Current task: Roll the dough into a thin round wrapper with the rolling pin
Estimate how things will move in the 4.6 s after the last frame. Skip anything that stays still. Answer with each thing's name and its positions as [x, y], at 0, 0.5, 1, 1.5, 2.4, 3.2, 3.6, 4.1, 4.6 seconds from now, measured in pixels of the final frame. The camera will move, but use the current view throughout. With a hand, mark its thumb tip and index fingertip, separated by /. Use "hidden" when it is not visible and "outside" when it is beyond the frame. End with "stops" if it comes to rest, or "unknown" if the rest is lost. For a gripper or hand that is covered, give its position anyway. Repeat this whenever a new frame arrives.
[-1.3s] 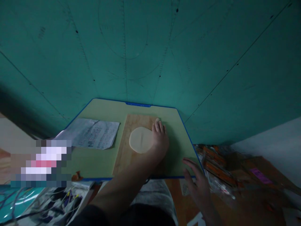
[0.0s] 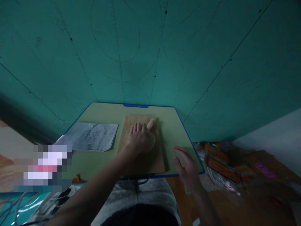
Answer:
wooden rolling pin: [140, 138] [137, 136] [136, 136] [143, 149] [139, 150] [139, 140] [139, 135] [141, 131] [139, 144]
left hand: [148, 134]/[146, 126] [140, 138]/[138, 134] [133, 145]/[134, 139] [130, 160]/[141, 149] [135, 159]/[132, 141] [131, 133]/[130, 129] [130, 124]/[130, 126] [135, 118]/[133, 119] [129, 146]/[130, 132]
right hand: [175, 155]/[171, 150] [156, 147]/[151, 138] [155, 153]/[152, 142] [157, 148]/[154, 137] [150, 153]/[149, 139] [149, 137]/[151, 129] [149, 130]/[151, 123] [150, 121]/[152, 118] [145, 156]/[148, 140]

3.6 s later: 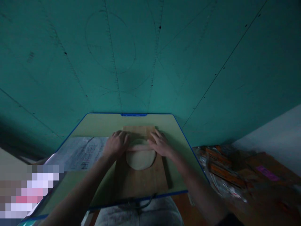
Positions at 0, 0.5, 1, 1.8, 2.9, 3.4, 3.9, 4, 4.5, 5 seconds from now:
wooden rolling pin: [138, 148] [140, 143] [139, 159] [137, 154] [139, 151] [140, 141] [141, 151] [144, 145] [135, 152] [136, 154]
left hand: [128, 137]/[128, 138] [133, 130]/[131, 130] [128, 162]/[128, 146] [129, 148]/[131, 144] [131, 148]/[132, 140] [139, 133]/[137, 131] [138, 140]/[138, 135] [144, 135]/[141, 131] [142, 137]/[142, 131] [144, 139]/[145, 130]
right hand: [148, 141]/[150, 133] [149, 132]/[151, 128] [145, 173]/[147, 154] [144, 165]/[144, 149] [145, 160]/[146, 145] [150, 140]/[150, 135] [144, 163]/[146, 146] [150, 153]/[153, 140] [127, 189]/[124, 177] [183, 168]/[178, 167]

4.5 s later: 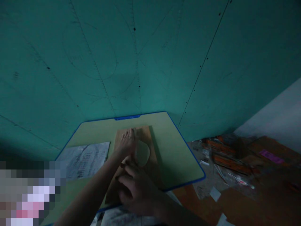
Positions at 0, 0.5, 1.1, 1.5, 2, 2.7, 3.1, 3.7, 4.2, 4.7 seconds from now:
wooden rolling pin: [129, 154] [132, 156] [153, 153] [127, 157] [132, 158] [135, 159] [131, 157] [134, 160] [132, 150] [133, 148]
left hand: [135, 139]/[136, 133] [137, 140]/[138, 131] [157, 146]/[154, 134] [125, 146]/[126, 142] [134, 150]/[133, 140] [133, 169]/[136, 155] [119, 164]/[124, 150] [129, 173]/[125, 155] [127, 148]/[124, 145] [128, 145]/[123, 138]
right hand: [120, 191]/[117, 179] [175, 162]/[170, 163] [167, 151]/[164, 152] [159, 145]/[155, 146] [149, 156]/[143, 148] [154, 151]/[149, 139] [137, 139]/[136, 130] [143, 167]/[144, 146] [140, 144]/[141, 135] [139, 142]/[142, 132]

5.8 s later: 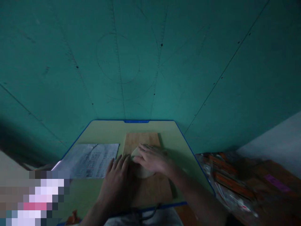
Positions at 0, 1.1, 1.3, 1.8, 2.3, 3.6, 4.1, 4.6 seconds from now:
wooden rolling pin: [137, 164] [140, 159] [141, 159] [142, 160] [141, 161] [142, 156] [143, 162] [142, 166]
left hand: [133, 171]/[135, 161] [135, 167]/[133, 154] [139, 168]/[132, 153] [136, 171]/[134, 156] [130, 169]/[133, 157] [138, 152]/[136, 145] [136, 167]/[134, 151] [130, 162]/[131, 153]
right hand: [135, 156]/[138, 148] [151, 162]/[150, 149] [152, 162]/[151, 150] [155, 164]/[151, 153] [150, 171]/[152, 153] [156, 157]/[154, 147] [157, 176]/[155, 159] [154, 185]/[153, 165]

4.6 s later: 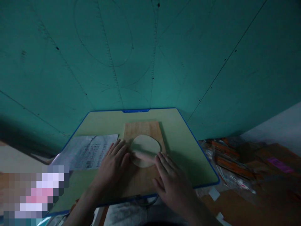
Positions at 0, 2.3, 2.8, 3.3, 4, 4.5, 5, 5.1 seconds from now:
wooden rolling pin: [142, 156] [152, 155] [150, 152] [139, 150] [145, 145] [144, 150] [150, 148] [145, 151]
left hand: [130, 152]/[131, 144] [162, 149]/[154, 136] [162, 146]/[154, 133] [136, 158]/[144, 146] [151, 133]/[149, 129] [143, 140]/[145, 134] [154, 135]/[155, 133] [145, 143]/[147, 137]
right hand: [155, 174]/[154, 155] [188, 186]/[179, 183] [181, 175]/[173, 173] [175, 163]/[168, 160] [163, 135]/[162, 131] [154, 163]/[154, 147] [174, 163]/[174, 150] [168, 166]/[166, 151]

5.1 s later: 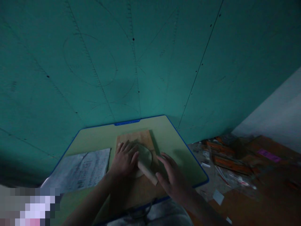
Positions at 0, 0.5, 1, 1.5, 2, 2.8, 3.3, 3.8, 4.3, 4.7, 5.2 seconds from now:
wooden rolling pin: [138, 162] [145, 152] [136, 161] [131, 168] [131, 168] [134, 166] [134, 173] [135, 168] [137, 156] [132, 171] [143, 154]
left hand: [137, 153]/[139, 147] [150, 138]/[150, 138] [128, 153]/[131, 148] [117, 174]/[120, 158] [120, 164]/[124, 154] [122, 176]/[124, 166] [129, 192]/[124, 171] [126, 173]/[125, 161] [135, 143]/[132, 138] [121, 160]/[126, 150] [140, 133]/[141, 136]
right hand: [159, 173]/[156, 158] [156, 155]/[154, 144] [142, 171]/[138, 157] [136, 195]/[136, 168] [133, 196]/[131, 169] [148, 162]/[146, 151] [152, 167]/[149, 153] [145, 162]/[145, 148] [148, 153]/[149, 143] [138, 198]/[135, 173] [147, 163]/[144, 151]

